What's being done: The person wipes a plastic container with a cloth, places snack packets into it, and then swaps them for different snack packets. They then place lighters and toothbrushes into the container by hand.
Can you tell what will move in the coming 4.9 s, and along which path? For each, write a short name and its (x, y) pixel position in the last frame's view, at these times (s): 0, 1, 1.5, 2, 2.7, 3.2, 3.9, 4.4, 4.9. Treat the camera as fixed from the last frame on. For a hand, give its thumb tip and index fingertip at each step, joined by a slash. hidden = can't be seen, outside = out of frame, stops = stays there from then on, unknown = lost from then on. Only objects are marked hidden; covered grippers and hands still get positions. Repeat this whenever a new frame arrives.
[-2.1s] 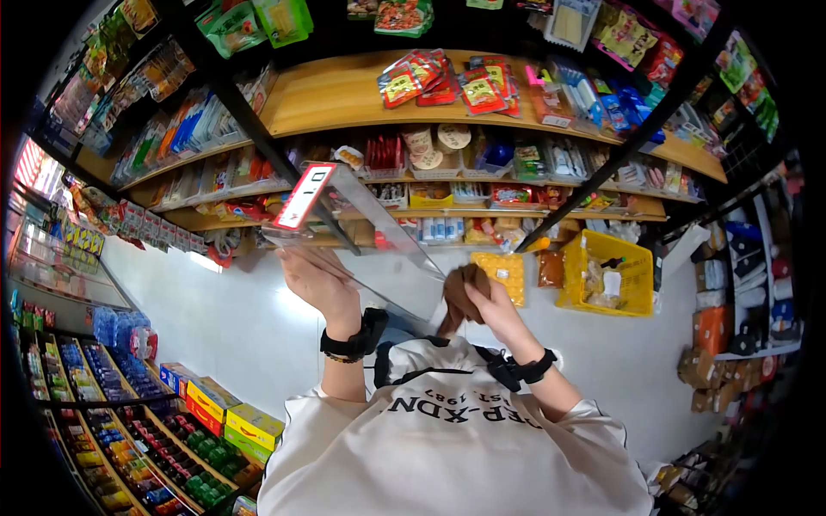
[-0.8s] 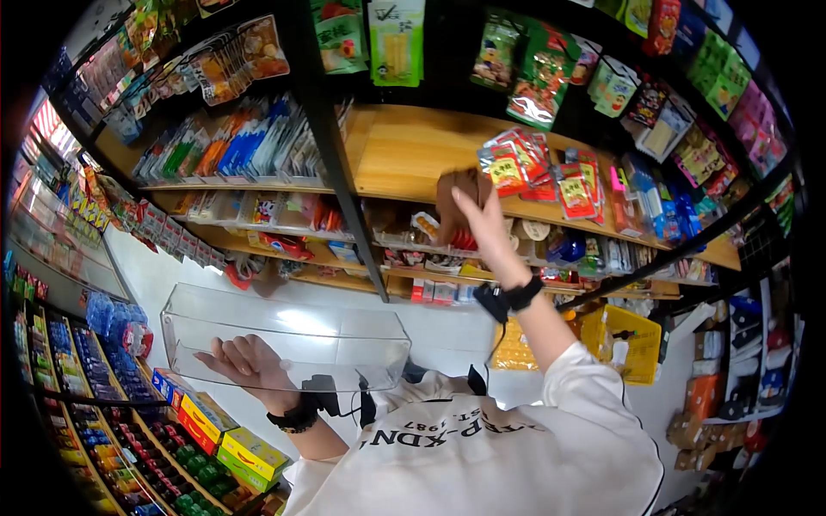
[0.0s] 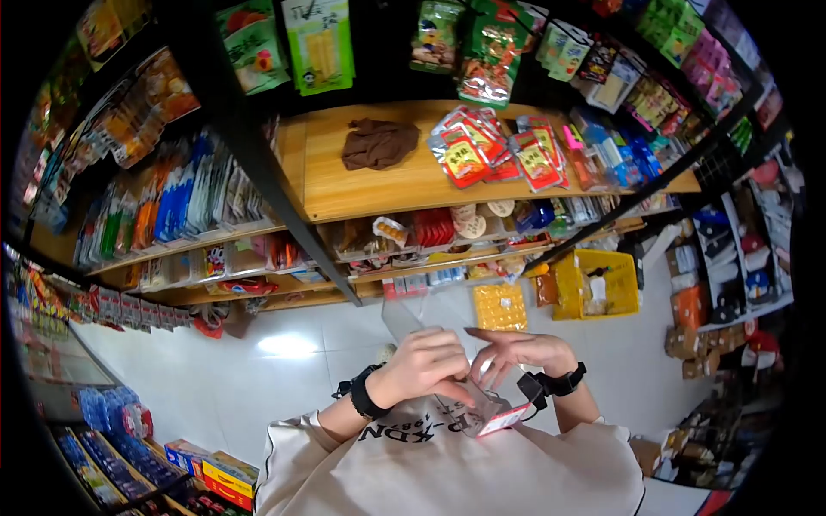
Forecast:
clear plastic bin with red price label: (445, 348) (431, 206) (444, 173) (448, 179) (435, 173) (420, 188) (364, 234) (398, 270) (428, 218)
larger stack of red snack packets: (471, 146) (473, 151) (465, 159) (466, 150) (466, 156) (476, 181) (398, 255) (421, 325) (438, 269)
left hand: (470, 399)/(450, 372) (424, 222)/(386, 200) (442, 188)/(404, 179) (444, 183)/(405, 180) (439, 187)/(398, 178) (431, 200)/(387, 181) (377, 267)/(331, 236) (388, 301)/(355, 262) (418, 254)/(387, 216)
right hand: (496, 354)/(467, 329) (496, 119)/(506, 126) (474, 138)/(493, 108) (466, 119)/(447, 109) (468, 127)/(459, 115) (488, 164)/(487, 129) (405, 267)/(430, 194) (409, 267)/(402, 260) (527, 162)/(544, 142)

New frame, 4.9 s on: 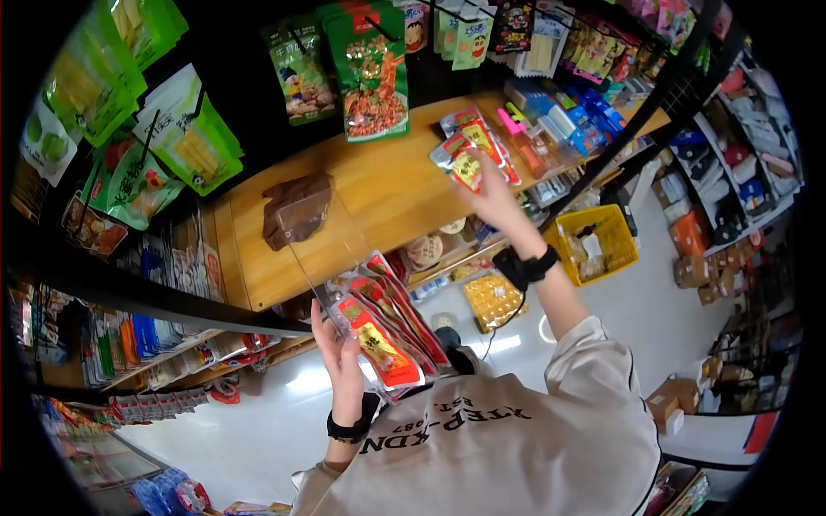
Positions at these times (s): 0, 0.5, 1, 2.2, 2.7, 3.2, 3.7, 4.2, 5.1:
clear plastic bin with red price label: (355, 290) (384, 244) (414, 237) (385, 261) (348, 315) (353, 327) (388, 287) (404, 271) (421, 251)
larger stack of red snack packets: (387, 329) (417, 277) (446, 263) (424, 296) (383, 348) (386, 359) (422, 320) (439, 298) (454, 275)
smaller stack of red snack packets: (467, 157) (469, 168) (465, 154) (468, 140) (441, 154) (432, 154) (438, 155) (440, 158) (431, 152)
left hand: (352, 333)/(315, 300) (386, 286)/(346, 264) (413, 267)/(375, 251) (396, 304)/(354, 272) (353, 360)/(314, 328) (356, 368)/(321, 335) (394, 331)/(355, 302) (413, 307)/(372, 289) (425, 284)/(387, 267)
right hand: (454, 183)/(470, 148) (459, 152)/(481, 108) (458, 132)/(458, 111) (462, 121)/(457, 109) (440, 153)/(419, 120) (424, 154)/(401, 123) (417, 151)/(400, 124) (399, 140)/(395, 128) (433, 150)/(401, 118)

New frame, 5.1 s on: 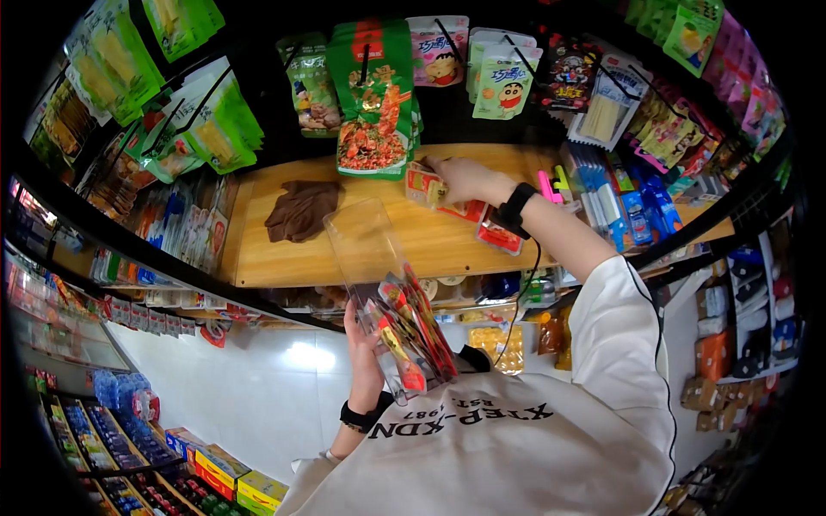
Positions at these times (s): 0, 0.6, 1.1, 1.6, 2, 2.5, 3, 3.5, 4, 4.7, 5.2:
clear plastic bin with red price label: (387, 297) (356, 298) (295, 301) (256, 330) (256, 345) (266, 338) (299, 331) (349, 324) (383, 341) (364, 372) (312, 358)
larger stack of red snack packets: (410, 332) (391, 329) (318, 319) (279, 371) (277, 391) hidden hidden hidden (418, 384) (399, 396) (350, 391)
smaller stack of red snack packets: (449, 196) (485, 190) (335, 345) (290, 373) (285, 387) (283, 389) (323, 373) (388, 372) (453, 334) (290, 264) (273, 312)
left hand: (374, 330)/(352, 297) (358, 339)/(327, 307) (324, 339)/(281, 317) (281, 372)/(248, 344) (279, 383)/(242, 352) (282, 377)/(249, 343) (314, 371)/(284, 337) (368, 369)/(326, 337) (392, 379)/(348, 350) (376, 398)/(332, 371) (328, 393)/(287, 366)
right hand: (446, 197)/(424, 153) (471, 179)/(481, 155) (327, 348)/(336, 298) (276, 380)/(298, 330) (276, 390)/(300, 350) (284, 396)/(299, 352) (332, 380)/(350, 341) (409, 365)/(406, 327) (484, 311)/(476, 283) (309, 240)/(297, 204) (297, 309)/(278, 273)

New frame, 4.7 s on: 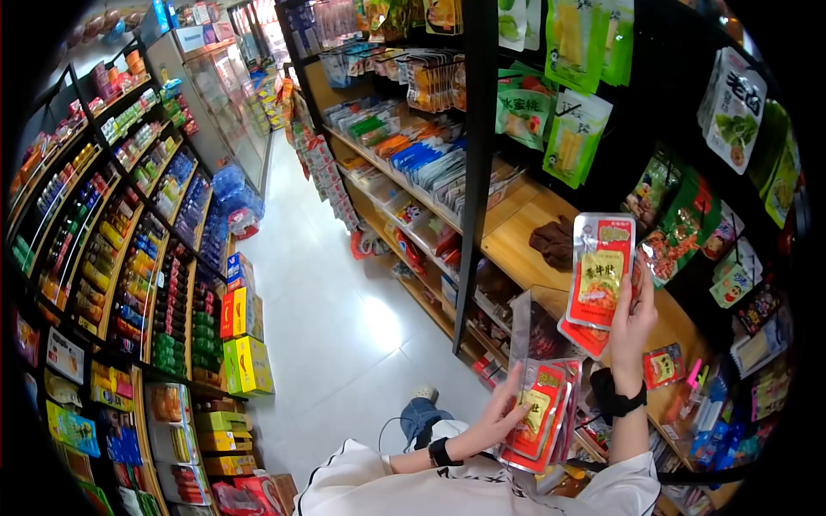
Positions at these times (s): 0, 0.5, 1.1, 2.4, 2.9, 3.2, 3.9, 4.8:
clear plastic bin with red price label: (539, 381) (513, 341) (511, 340) (566, 373) (556, 407) (562, 402) (544, 385) (537, 386)
larger stack of red snack packets: (542, 415) (516, 385) (500, 385) (557, 406) (555, 442) (558, 445) (539, 418) (528, 426)
smaller stack of red snack packets: (599, 277) (538, 291) (540, 315) (595, 351) (588, 382) (583, 400) (567, 355) (558, 352)
red and silver snack packet: hidden hidden hidden (583, 397) (630, 355) (600, 358) (563, 348) (552, 352)
left hand: (526, 404)/(517, 362) (495, 372)/(487, 329) (484, 368)/(488, 325) (543, 406)/(546, 360) (541, 418)/(538, 376) (543, 424)/(543, 381) (531, 405)/(524, 363) (510, 413)/(512, 369)
right hand: (627, 277)/(634, 253) (557, 304)/(571, 273) (563, 296)/(570, 292) (562, 422)/(580, 392) (649, 371)/(649, 377) (610, 363)/(614, 364) (551, 434)/(559, 438) (665, 350)/(689, 352)

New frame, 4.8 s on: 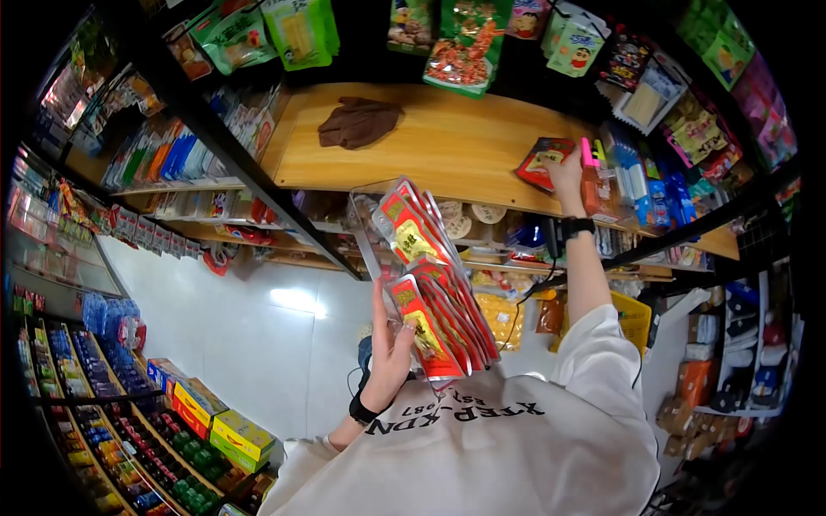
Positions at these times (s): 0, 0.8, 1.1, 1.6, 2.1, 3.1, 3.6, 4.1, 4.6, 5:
clear plastic bin with red price label: (417, 277) (338, 296) (327, 302) (356, 293) (488, 250) (600, 320) (612, 289) (607, 253) (601, 242) (602, 241)
larger stack of red snack packets: (443, 320) (359, 340) (333, 343) (364, 336) (483, 290) (586, 349) (604, 312) (604, 253) hidden hidden
smaller stack of red snack packets: (412, 230) (337, 243) (324, 247) (367, 239) (500, 199) (604, 289) (611, 259) hidden hidden hidden
small red snack packet: (543, 164) (329, 234) (309, 238) hidden hidden hidden hidden hidden hidden hidden
left hand: (413, 322)/(379, 279) (331, 328)/(318, 280) (306, 329)/(297, 280) (329, 312)/(325, 267) (453, 252)/(449, 217) (571, 334)/(571, 304) (594, 299)/(586, 273) (559, 276)/(554, 279) (530, 266)/(528, 267) (606, 204)/(590, 185)
right hand: (539, 150)/(567, 138) (345, 239)/(339, 203) (335, 248)/(328, 214) (379, 264)/(400, 220) (504, 307)/(506, 273) (599, 375)/(600, 344) (614, 337)/(608, 324) (618, 264)/(609, 255) (617, 251)/(604, 249) (588, 291)/(579, 291)

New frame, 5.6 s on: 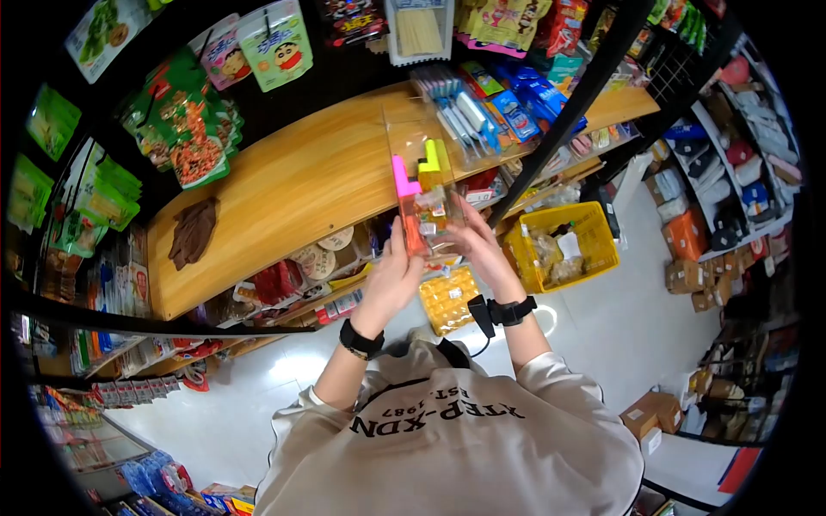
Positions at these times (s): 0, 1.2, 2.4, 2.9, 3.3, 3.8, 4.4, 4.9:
clear plastic bin: (422, 181) (280, 355) (394, 302) (413, 272) (458, 268) (498, 308) (474, 310) (333, 371)
pink and yellow gun-shaped lighters: (418, 187) (291, 399) (564, 338) (580, 251) (570, 199) hidden hidden hidden
left hand: (419, 249)/(392, 214) (328, 427)/(275, 397) (430, 361)/(400, 343) (419, 289)/(394, 272) (482, 284)/(455, 279) (523, 325)/(489, 327) (509, 314)/(470, 327) (373, 382)/(336, 385)
right hand: (457, 223)/(455, 195) (318, 429)/(328, 393) (569, 331)/(552, 336) (584, 247)/(569, 251) (572, 191)/(567, 198) (504, 163)/(502, 160) (545, 187)/(544, 186) (403, 287)/(387, 276)

